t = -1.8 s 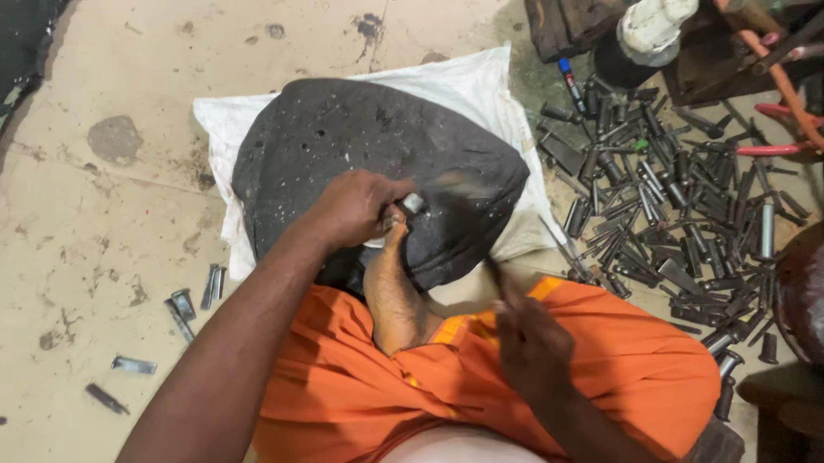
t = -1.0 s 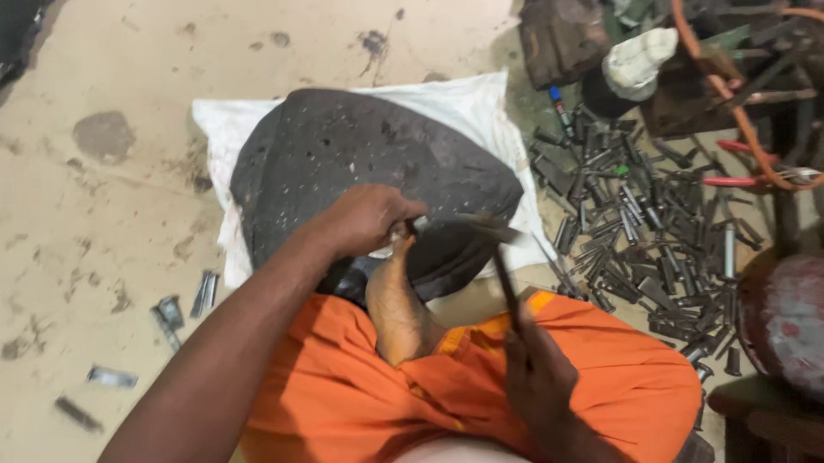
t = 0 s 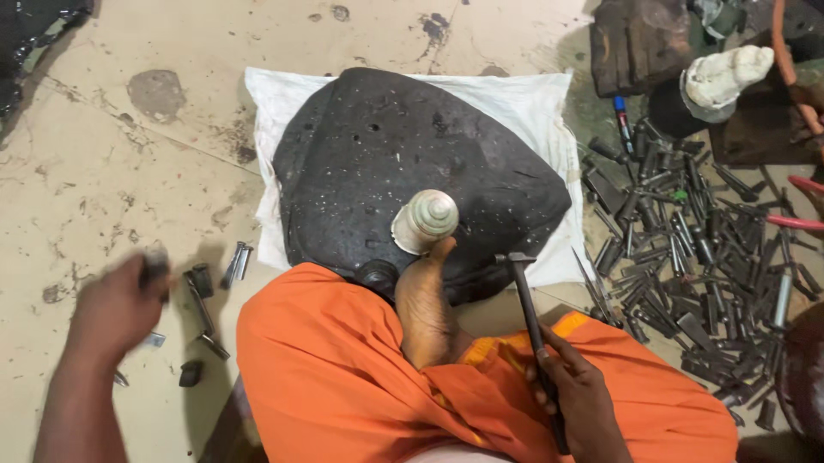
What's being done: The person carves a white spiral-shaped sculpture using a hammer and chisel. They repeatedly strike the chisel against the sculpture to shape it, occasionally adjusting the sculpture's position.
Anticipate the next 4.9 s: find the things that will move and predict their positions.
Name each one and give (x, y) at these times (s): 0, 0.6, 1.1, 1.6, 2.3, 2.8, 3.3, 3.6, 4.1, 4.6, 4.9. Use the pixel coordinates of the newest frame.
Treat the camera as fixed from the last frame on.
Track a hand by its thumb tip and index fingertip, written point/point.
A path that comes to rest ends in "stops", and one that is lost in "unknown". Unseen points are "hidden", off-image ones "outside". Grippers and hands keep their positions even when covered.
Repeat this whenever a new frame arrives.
dark-handled hammer: (533, 328) (520, 353) stops
white spiral sculpture: (425, 221) (425, 221) (423, 208) (370, 237) (439, 211) (445, 206) (413, 240) (411, 235) (415, 240) (410, 239) (406, 243)
small black support ring: (376, 277) (376, 277) (376, 277) (374, 268) (372, 256) (397, 239) (389, 256) (387, 248) (389, 253) (383, 247) (376, 248)
left hand: (168, 279)/(153, 274) (260, 420)/(249, 409) (310, 301)/(275, 267) (381, 273)/(346, 198) (392, 301)/(379, 257) (403, 246)/(380, 226) (419, 284)/(389, 203) (421, 266)/(393, 205) (423, 275)/(394, 222) (414, 265)/(395, 216) (405, 270)/(393, 224)
right hand: (541, 358)/(538, 333) (461, 256)/(472, 202) (417, 230)/(408, 171) (375, 240)/(332, 203) (445, 242)/(449, 181) (443, 241)/(459, 187) (432, 265)/(404, 211) (416, 264)/(399, 201) (434, 252)/(404, 219) (425, 222)/(412, 212) (419, 226)/(409, 214)

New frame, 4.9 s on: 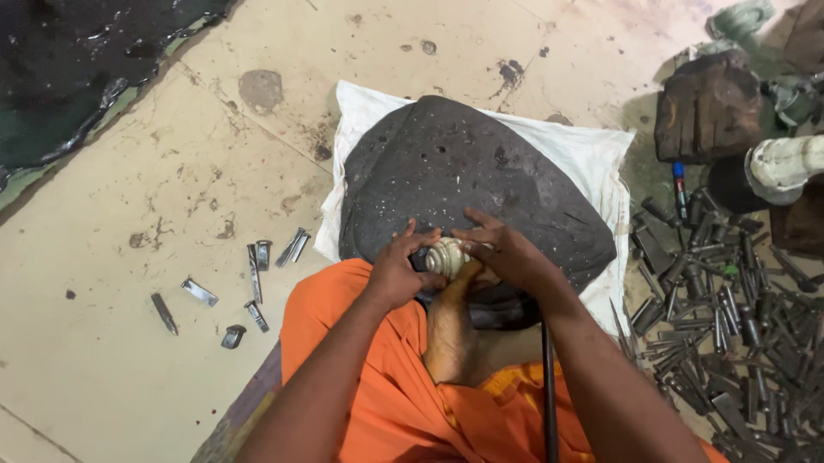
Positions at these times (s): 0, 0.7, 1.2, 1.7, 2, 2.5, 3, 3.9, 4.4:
dark-handled hammer: (548, 373) (551, 354) (547, 331) (563, 353) (601, 323) (559, 259) (490, 223) (510, 202) (510, 233)
white spiral sculpture: (451, 258) (471, 256) stops
slim steel chisel: (300, 247) (300, 247) (300, 247) (324, 236) (339, 230) (436, 230) (454, 225) stops
small black support ring: (420, 260) (431, 257) (429, 245) (429, 245) (429, 245) hidden hidden hidden hidden
left hand: (444, 284)/(441, 240) (453, 275)/(443, 227) (217, 273)/(206, 259) (305, 242)/(307, 236) (334, 216)/(336, 202) (440, 212)/(444, 215) (463, 222)/(457, 229) (462, 228)/(452, 231) (458, 230)/(451, 231)
right hand: (466, 246)/(457, 234) (561, 339)/(556, 326) (546, 333)/(554, 316) (578, 360)/(568, 352) (615, 344)/(611, 323) (587, 279)/(596, 254) (528, 234)/(528, 208) (558, 218)/(550, 198) (546, 261)/(539, 231)

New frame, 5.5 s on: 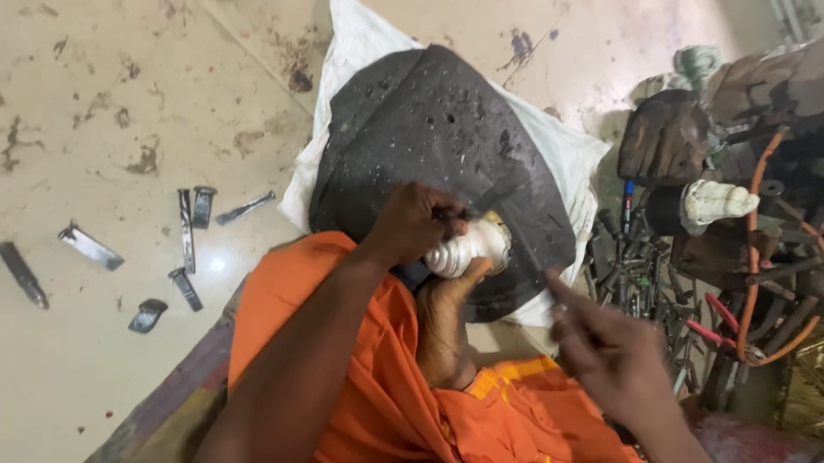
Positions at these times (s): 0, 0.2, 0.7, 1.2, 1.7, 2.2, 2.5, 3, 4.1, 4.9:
dark-handled hammer: (547, 277) (605, 259) (599, 281) (574, 306) (537, 305) (522, 319) (549, 328) (530, 260) (563, 248) (577, 206)
slim steel chisel: (460, 217) (467, 218) (471, 224) (473, 232) (474, 241) (474, 251) (475, 257) (425, 253) (441, 204) (456, 207)
left hand: (465, 228)/(462, 215) (464, 229)/(462, 220) (465, 235)/(468, 218) (466, 243)/(473, 225) (466, 249)/(475, 236) (464, 257)/(477, 241) (460, 260)/(473, 243) (432, 259)/(436, 235) (446, 196)/(449, 200) (460, 209)/(459, 213)
right hand: (557, 326)/(554, 281) (606, 306)/(623, 260) (592, 325)/(611, 286) (567, 348)/(584, 312) (537, 368)/(551, 332) (525, 378)/(542, 345) (540, 371)/(558, 341) (501, 256)/(512, 254) (556, 261)/(558, 253) (569, 198)/(557, 174)

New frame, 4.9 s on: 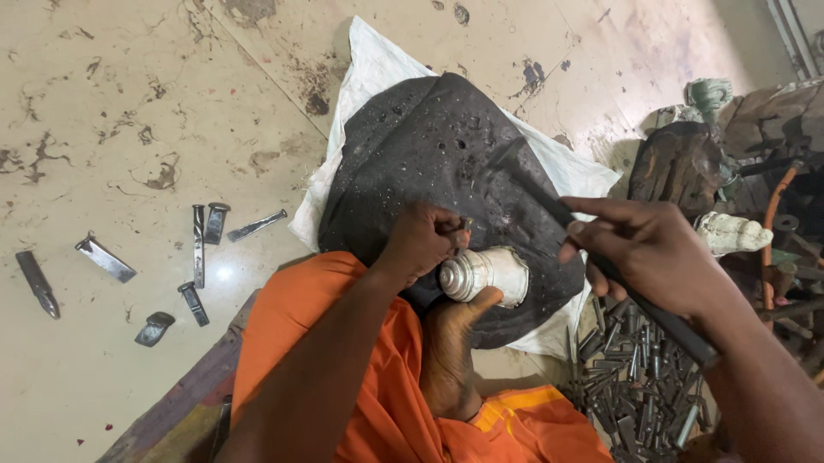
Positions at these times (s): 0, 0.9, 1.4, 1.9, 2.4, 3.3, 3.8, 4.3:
dark-handled hammer: (586, 238) (601, 251) (603, 248) (605, 271) (592, 296) (543, 334) (564, 353) (540, 369)
slim steel chisel: (463, 231) (465, 236) (472, 237) (474, 241) (480, 245) (484, 260) (485, 269) (487, 279)
left hand: (468, 234)/(467, 238) (468, 241)/(468, 232) (470, 246)/(472, 231) (472, 250)/(477, 235) (477, 259)/(484, 241) (476, 272)/(485, 258) (475, 280)/(484, 266) (470, 294)/(481, 275)
right hand: (577, 230)/(566, 205) (580, 261)/(572, 235) (604, 287)/(594, 253) (602, 312)/(605, 270) (592, 339)/(600, 302) (560, 377)/(573, 344) (554, 393)/(566, 361) (538, 406)/(554, 377)

